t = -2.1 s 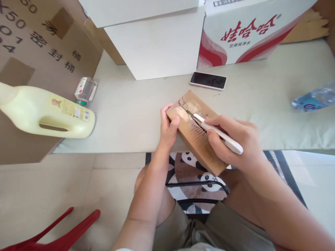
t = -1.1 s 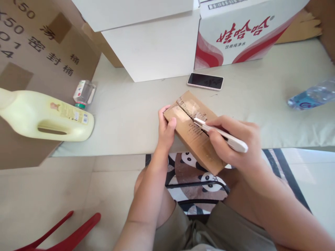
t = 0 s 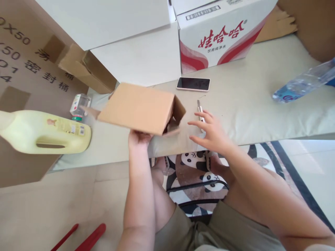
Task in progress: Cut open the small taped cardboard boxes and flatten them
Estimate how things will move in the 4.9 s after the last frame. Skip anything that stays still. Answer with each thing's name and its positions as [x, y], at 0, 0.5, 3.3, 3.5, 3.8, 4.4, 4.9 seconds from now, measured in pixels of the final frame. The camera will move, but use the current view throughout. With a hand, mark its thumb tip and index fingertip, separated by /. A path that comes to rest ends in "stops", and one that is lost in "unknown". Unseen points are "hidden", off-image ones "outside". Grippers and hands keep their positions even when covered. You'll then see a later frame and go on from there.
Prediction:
small brown cardboard box: [141, 109] [165, 111] hidden outside hidden hidden hidden
small brown cardboard box: [89, 70] [89, 70] [89, 70] [89, 70] [89, 70] [89, 70] [35, 98]
left hand: [133, 116]/[144, 117] [140, 119]/[138, 115] [127, 122]/[132, 119] [129, 119]/[135, 118] [123, 119]/[130, 119] [101, 138]/[106, 152] [89, 139]/[97, 152]
right hand: [191, 136]/[188, 123] [192, 133]/[192, 105] unknown

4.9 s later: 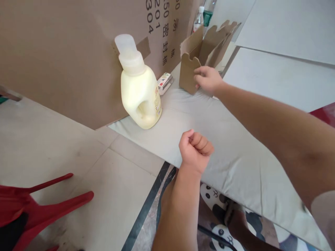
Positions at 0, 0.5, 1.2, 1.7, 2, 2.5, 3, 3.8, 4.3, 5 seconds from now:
white utility knife: [318, 188] [318, 188] [318, 188] [318, 188] [318, 188] [318, 188] [324, 187] outside outside outside
small brown cardboard box: [198, 61] [306, 182] [308, 182] [308, 156] [318, 154] [295, 168] [283, 172] [287, 173] [287, 172] [285, 171]
left hand: [194, 129]/[190, 147] [253, 173]/[271, 159] [279, 152]/[290, 149] unknown
right hand: [198, 78]/[196, 75] outside outside outside/[329, 190] outside outside outside/[327, 184] outside outside outside

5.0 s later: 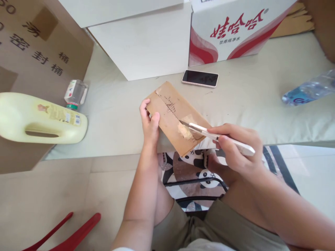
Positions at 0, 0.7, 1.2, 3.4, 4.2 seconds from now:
white utility knife: [219, 138] [232, 139] [243, 107] [211, 108] [213, 112]
small brown cardboard box: [178, 119] [180, 120] [170, 116] [151, 99] [159, 94]
left hand: [159, 113]/[150, 101] [160, 114]/[150, 102] [148, 110]/[140, 103] [121, 108]/[130, 108] [139, 111]/[141, 111]
right hand: [221, 135]/[209, 137] [231, 135]/[221, 138] [258, 102]/[240, 104] [202, 125]/[205, 115] [196, 129]/[195, 114]

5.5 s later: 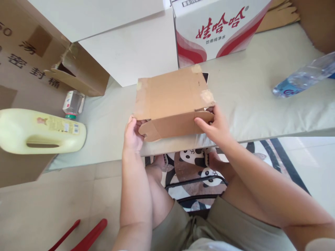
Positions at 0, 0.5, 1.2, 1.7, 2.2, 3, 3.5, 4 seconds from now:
small brown cardboard box: [173, 103] [166, 117] [159, 112] [174, 102] outside hidden hidden hidden
smartphone in a white case: [205, 77] [205, 77] [205, 77] [205, 77] [205, 77] [178, 80] [191, 78] hidden
right hand: [195, 118]/[200, 110] [210, 114]/[204, 120] [216, 105]/[207, 107] [223, 101]/[224, 109] outside [188, 88]/[187, 75] [195, 82]/[193, 71] unknown

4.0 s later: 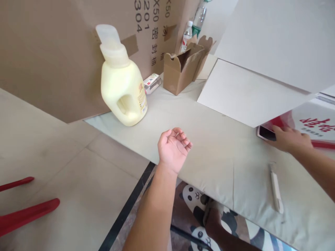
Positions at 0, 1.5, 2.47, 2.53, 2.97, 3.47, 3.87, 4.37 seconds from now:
small brown cardboard box: [181, 68] [236, 166] [230, 166] [230, 166] [228, 168] [215, 142] [245, 156] [225, 163]
left hand: [171, 129]/[179, 132] [259, 159]/[245, 136] [252, 152]/[233, 163] [259, 157]/[233, 161] [243, 153]/[245, 150] [209, 135]/[210, 132] [249, 168]/[229, 180] [256, 167]/[240, 134]

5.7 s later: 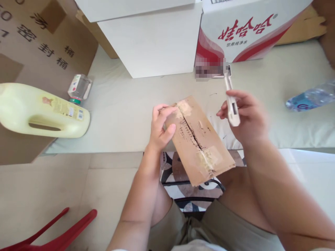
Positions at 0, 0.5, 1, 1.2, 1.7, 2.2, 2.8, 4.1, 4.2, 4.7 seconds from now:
white utility knife: [231, 98] [224, 125] [217, 128] [215, 129] [217, 133] [237, 146] [218, 132] hidden hidden hidden
small brown cardboard box: [199, 142] [203, 144] [202, 145] [202, 145] [202, 145] [199, 148] [198, 148] [177, 92] [177, 90] [188, 88]
left hand: [175, 126]/[177, 111] [179, 128]/[182, 109] [180, 128]/[181, 110] [179, 128]/[181, 111] [179, 128]/[181, 112] [177, 126]/[176, 106] [179, 121]/[176, 111] [136, 106]/[142, 106] stops
right hand: [232, 107]/[223, 95] [209, 121]/[201, 117] [206, 124]/[197, 118] [203, 125]/[195, 120] [204, 127]/[197, 127] [220, 135]/[207, 135] [207, 127]/[197, 122] unknown

